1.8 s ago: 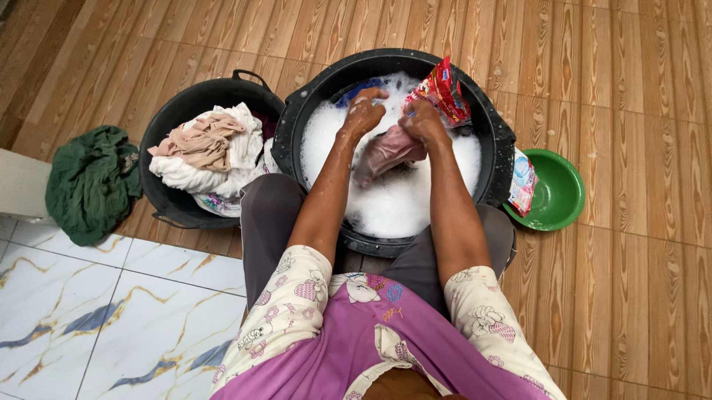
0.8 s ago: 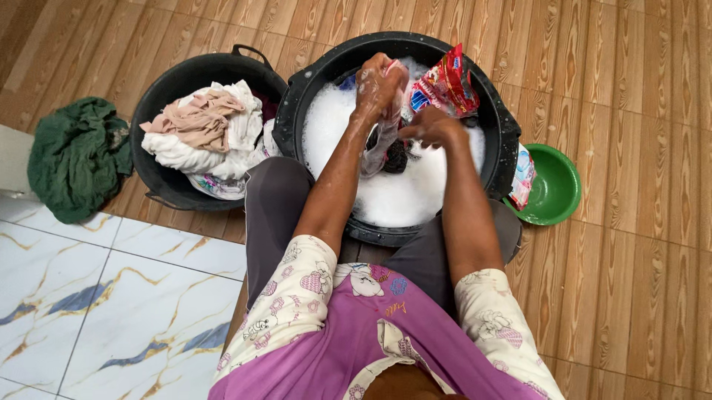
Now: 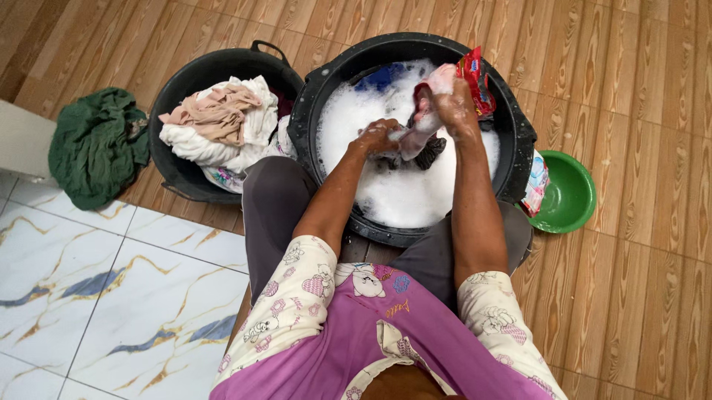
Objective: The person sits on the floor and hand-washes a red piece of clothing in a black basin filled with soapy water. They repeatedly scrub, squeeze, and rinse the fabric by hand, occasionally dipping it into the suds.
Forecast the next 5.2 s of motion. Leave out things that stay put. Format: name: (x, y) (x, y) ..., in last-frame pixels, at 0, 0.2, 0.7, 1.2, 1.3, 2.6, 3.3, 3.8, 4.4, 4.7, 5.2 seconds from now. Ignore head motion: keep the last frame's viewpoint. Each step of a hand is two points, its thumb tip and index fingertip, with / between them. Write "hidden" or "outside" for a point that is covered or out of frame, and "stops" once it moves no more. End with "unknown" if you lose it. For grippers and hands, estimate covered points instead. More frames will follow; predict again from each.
red and pink garment: (425, 117) (429, 116) (409, 152) (419, 139) (418, 137) (442, 138) (423, 143) (428, 148) (451, 135) (452, 149) (454, 149)
left hand: (394, 150)/(399, 130) (398, 141)/(393, 130) (390, 146)/(386, 136) (392, 154)/(392, 136) (391, 148)/(393, 139) (416, 124)/(440, 94) (398, 101)/(407, 105) (425, 86)/(436, 81) (446, 111)/(465, 110) (424, 112)/(444, 100) (420, 110)/(444, 97)
right hand: (431, 75)/(427, 86) (439, 86)/(434, 87) (406, 143)/(401, 119) (411, 154)/(407, 150) (414, 149)/(409, 145) (464, 95)/(461, 101) (428, 114)/(434, 102) (431, 106)/(434, 87) (455, 80)/(458, 103) (437, 107)/(442, 111) (424, 109)/(429, 114)

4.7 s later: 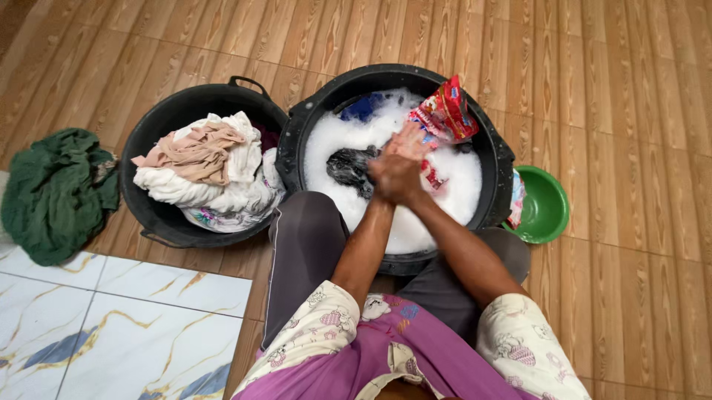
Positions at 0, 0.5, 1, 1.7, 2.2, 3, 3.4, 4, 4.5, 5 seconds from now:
red and pink garment: (425, 172) (427, 173) (422, 178) (411, 155) (416, 162) (418, 174) (386, 166) (385, 156) (403, 149) (389, 167)
left hand: (395, 139)/(413, 126) (391, 136)/(412, 124) (387, 137)/(405, 129) (397, 144)/(413, 137) (412, 150)/(423, 152) (380, 148)/(400, 147) (377, 149)/(390, 149) (375, 137)/(380, 137) (365, 127)/(386, 138) (375, 150)/(395, 154)
right hand: (407, 132)/(412, 136) (396, 138)/(400, 141) (381, 142)/(389, 152) (419, 105)/(422, 124) (412, 110)/(419, 129) (369, 179)/(369, 165) (382, 136)/(383, 143) (397, 143)/(405, 148) (419, 121)/(409, 106) (357, 187)/(352, 186)

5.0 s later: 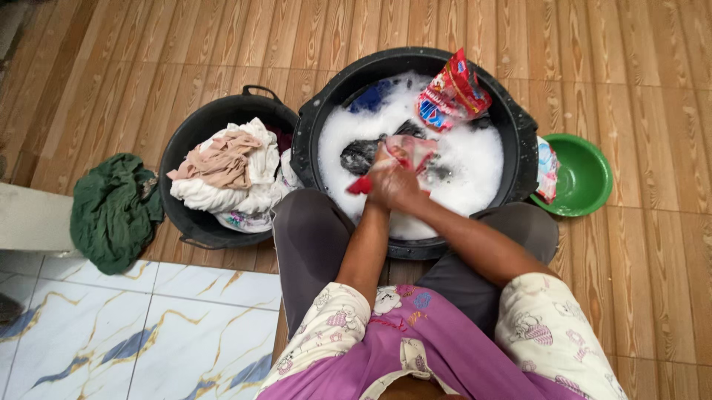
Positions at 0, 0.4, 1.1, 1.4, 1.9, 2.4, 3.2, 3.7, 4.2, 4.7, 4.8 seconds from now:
red and pink garment: (403, 158) (390, 164) (396, 142) (397, 167) (399, 153) (420, 176) (410, 164) (412, 175) (428, 171) (409, 169) (407, 167)
left hand: (388, 143)/(409, 144) (382, 142)/(395, 137) (392, 131)/(413, 131) (381, 149)/(397, 150) (411, 137)/(412, 138) (399, 146)/(413, 148) (400, 138)/(413, 144) (393, 130)/(412, 135) (398, 149)/(421, 153) (401, 142)/(414, 144) (389, 142)/(410, 140)
right hand: (371, 182)/(366, 182) (384, 170)/(389, 166) (399, 123)/(401, 109) (368, 179)/(378, 153) (420, 130)/(426, 123) (412, 126)/(413, 131) (379, 181)/(393, 152) (406, 158)/(408, 141) (386, 177)/(394, 172) (400, 153)/(415, 134) (392, 165)/(408, 136)

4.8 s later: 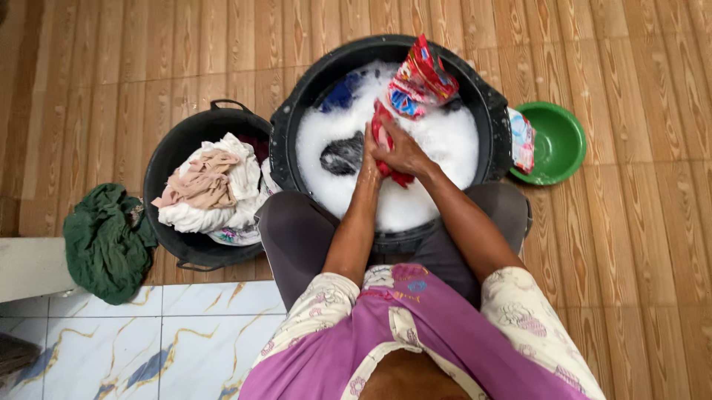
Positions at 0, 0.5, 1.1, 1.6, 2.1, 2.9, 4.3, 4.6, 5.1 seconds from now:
red and pink garment: (388, 147) (389, 156) (399, 177) (406, 157) (414, 154) (405, 154) (397, 151) stops
left hand: (367, 124)/(388, 119) (374, 118)/(390, 118) (401, 117)/(409, 131) (377, 121)/(385, 128) (383, 142)/(407, 138) (390, 133)/(403, 136) (379, 132)/(405, 132) (376, 137)/(398, 135) (394, 132)/(399, 128)
right hand: (371, 149)/(383, 116) (376, 132)/(389, 124) (397, 151)/(384, 110) (429, 94)/(421, 94) (365, 183)/(375, 181) (394, 129)/(389, 131) (391, 111)/(397, 114) (370, 171)/(372, 146) (402, 105)/(400, 115)

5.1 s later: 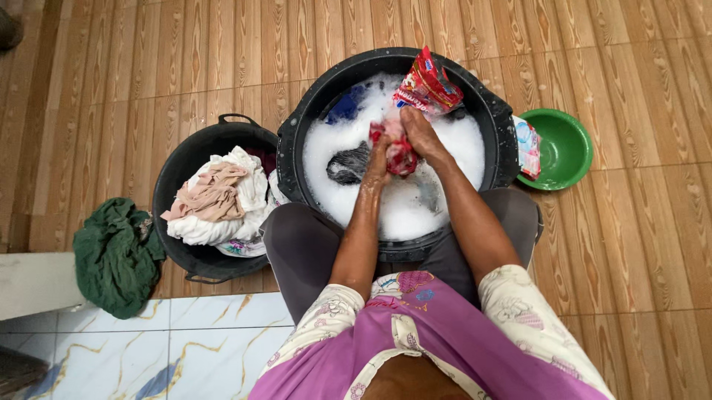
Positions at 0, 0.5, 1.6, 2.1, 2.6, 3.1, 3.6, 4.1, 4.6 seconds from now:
red and pink garment: (396, 149) (388, 151) (392, 147) (394, 134) (384, 144) (395, 153) (404, 161) (405, 163) (409, 181)
left hand: (394, 135)/(400, 131) (380, 132)/(396, 127) (383, 128)/(390, 132) (386, 128)/(395, 132) (382, 134)/(392, 133) (386, 129)/(396, 127) (384, 121)/(395, 116) (393, 130)/(396, 122) (389, 125)/(397, 124)
right hand: (402, 108)/(400, 118) (381, 144)/(398, 135) (403, 123)/(411, 107) (402, 119)/(400, 109) (380, 150)/(389, 141) (382, 147)/(389, 141) (412, 132)/(411, 144) (416, 121)/(409, 115) (389, 135)/(386, 129)

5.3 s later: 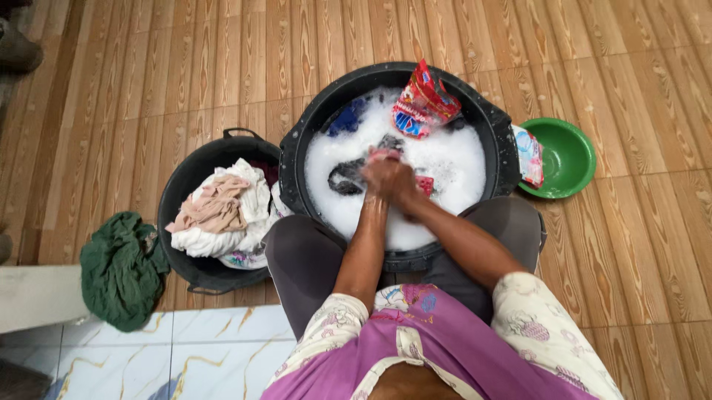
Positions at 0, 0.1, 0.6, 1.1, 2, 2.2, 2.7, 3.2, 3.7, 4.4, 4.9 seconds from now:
red and pink garment: (405, 176) (407, 179) (406, 150) (400, 169) (403, 165) (404, 178) (410, 192) (402, 176) (410, 173) (402, 182) (410, 177)
left hand: (368, 148)/(395, 149) (381, 145)/(404, 142) (371, 128)/(379, 122) (379, 141)/(386, 136) (387, 144)/(403, 139) (369, 138)/(398, 133) (378, 137)/(391, 142) (377, 136)/(390, 138) (362, 130)/(385, 132) (363, 138)/(378, 146) (385, 138)/(395, 135)
right hand: (373, 159)/(377, 162) (392, 128)/(393, 132) (429, 108)/(434, 101) (366, 175)/(376, 171) (397, 118)/(402, 125) (388, 141)/(393, 120) (378, 163)/(380, 162) (390, 133)/(397, 129) (412, 125)/(399, 120) (373, 141)/(382, 137) (387, 130)/(392, 133)

